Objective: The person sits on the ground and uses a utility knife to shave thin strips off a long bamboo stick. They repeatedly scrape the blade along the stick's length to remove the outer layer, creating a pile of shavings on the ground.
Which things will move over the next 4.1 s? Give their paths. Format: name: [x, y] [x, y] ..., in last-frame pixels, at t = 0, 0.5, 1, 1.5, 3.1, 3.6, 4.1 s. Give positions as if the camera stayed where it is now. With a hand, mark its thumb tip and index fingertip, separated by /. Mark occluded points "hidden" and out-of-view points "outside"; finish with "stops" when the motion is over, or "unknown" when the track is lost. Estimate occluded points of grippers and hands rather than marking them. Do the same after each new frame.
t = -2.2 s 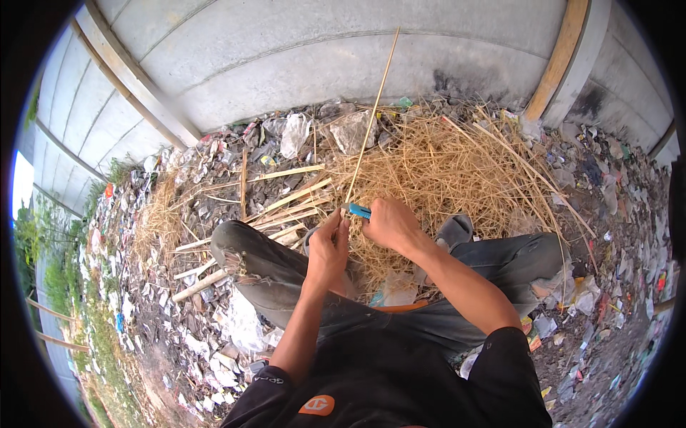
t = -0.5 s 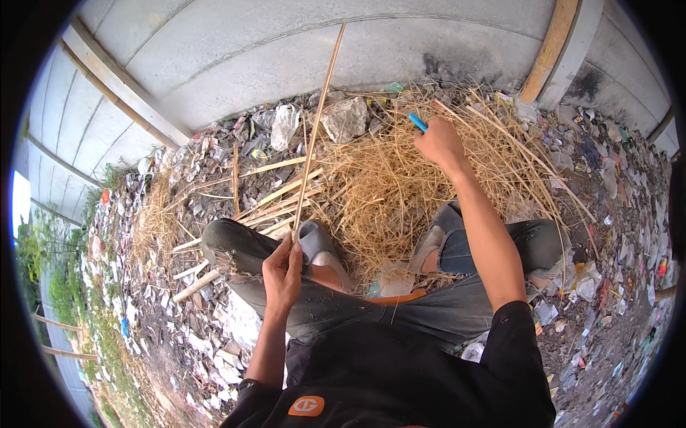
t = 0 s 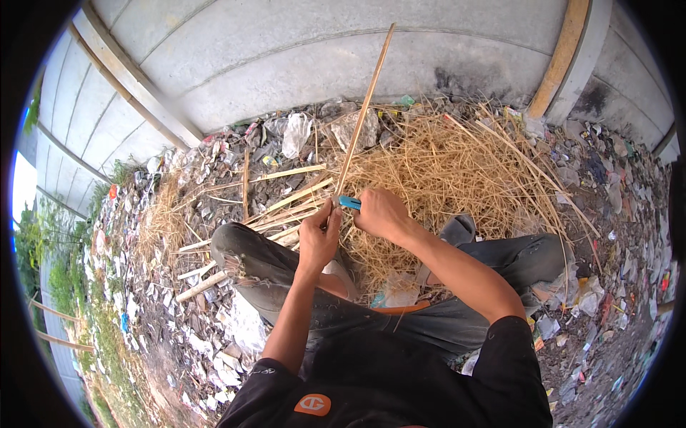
long bamboo stick: [341, 185] [354, 205] [355, 245] [333, 267] [337, 186] [366, 245] [330, 193]
blue utility knife: [352, 203] [376, 182] [426, 160] [504, 132] [347, 203] [465, 125] [357, 191]
left hand: [339, 210]/[328, 199] [346, 236]/[342, 226] [331, 292]/[328, 273] [288, 336]/[285, 321] [332, 222]/[323, 213] [335, 289]/[336, 281] [327, 214]/[331, 220]
right hand: [365, 213]/[371, 215] [385, 193]/[389, 198] [427, 170]/[430, 178] [496, 143]/[498, 150] [360, 206]/[369, 208] [453, 136]/[460, 145] [368, 200]/[378, 203]

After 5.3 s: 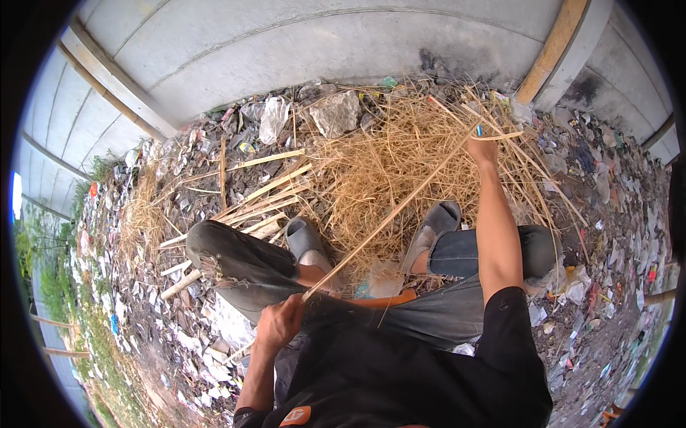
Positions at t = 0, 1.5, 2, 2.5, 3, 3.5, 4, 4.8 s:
long bamboo stick: [345, 260] [296, 187] [306, 194] [333, 256] [291, 238] [315, 198] [320, 195] [358, 277]
blue utility knife: [479, 132] [317, 215] [322, 202] [416, 127] [430, 137] [408, 159] [333, 205] [473, 121]
left hand: [299, 304]/[298, 298] [294, 226]/[288, 213] [307, 233]/[298, 219] [311, 306]/[308, 289] [283, 294]/[296, 287] [302, 233]/[322, 233] [323, 217]/[322, 211] [325, 322]/[324, 302]
right hand: [472, 140]/[475, 149] [320, 224]/[332, 224] [340, 199]/[344, 204] [414, 141]/[418, 148] [444, 150]/[449, 152] [418, 171]/[423, 170] [345, 210]/[355, 211] [470, 137]/[473, 140]

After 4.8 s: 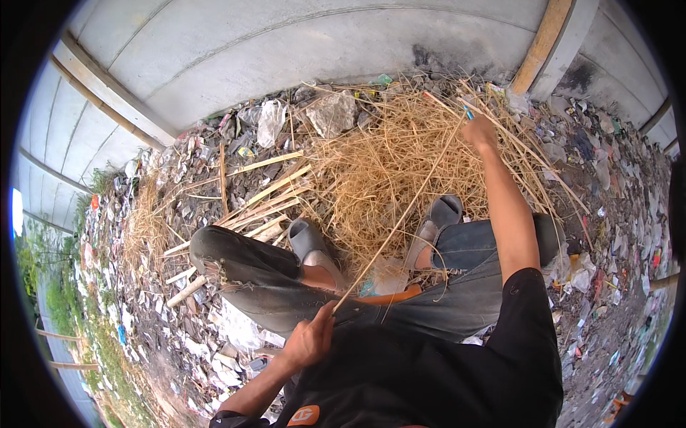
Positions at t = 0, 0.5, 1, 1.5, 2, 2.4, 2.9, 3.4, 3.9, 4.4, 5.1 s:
long bamboo stick: [362, 275] [293, 210] [316, 188] [315, 199] [329, 253] [294, 261] [250, 168] [215, 148] [327, 184] [323, 198] [325, 202]
blue utility knife: [469, 114] [394, 122] [331, 199] [335, 187] [417, 117] [498, 116] [390, 98] [342, 148] [390, 111] [373, 115] [345, 171]
left hand: [331, 322]/[329, 301] [290, 238]/[295, 228] [313, 212]/[319, 206] [319, 227]/[305, 211] [316, 302]/[310, 281] [280, 326]/[274, 307] [251, 196]/[241, 175] [228, 127]/[244, 110] [337, 214]/[336, 200] [308, 235]/[325, 233] [325, 217]/[318, 210]
right hand: [467, 130]/[471, 133] [400, 138]/[406, 141] [342, 208]/[354, 206] [354, 181]/[360, 188] [426, 128]/[431, 133] [486, 126]/[491, 134] [370, 114]/[389, 123] [302, 156]/[311, 168] [363, 99]/[360, 128] [346, 123]/[366, 145] [357, 173]/[361, 182]

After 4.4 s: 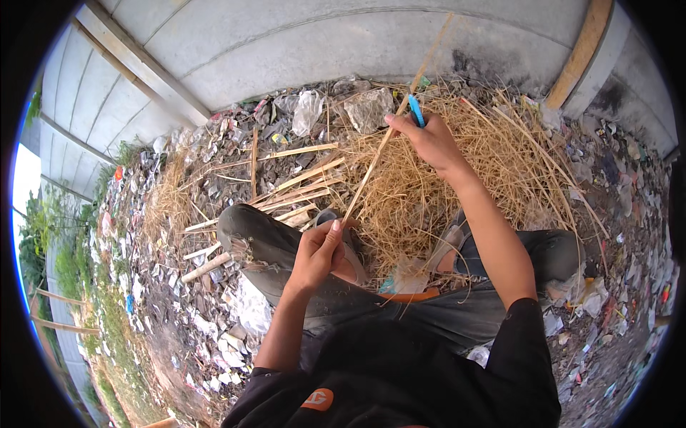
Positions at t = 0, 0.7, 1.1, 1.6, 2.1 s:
blue utility knife: [417, 113] [381, 166] [388, 163] [377, 157] [371, 166]
left hand: [342, 223]/[358, 224] [359, 208]/[352, 201] [368, 215]/[364, 205] [352, 202]/[347, 191] [350, 213]/[358, 211]
right hand: [391, 118]/[408, 142] [393, 169]/[396, 178] [396, 160]/[402, 168] [387, 168]/[388, 174] [374, 181]/[379, 186]

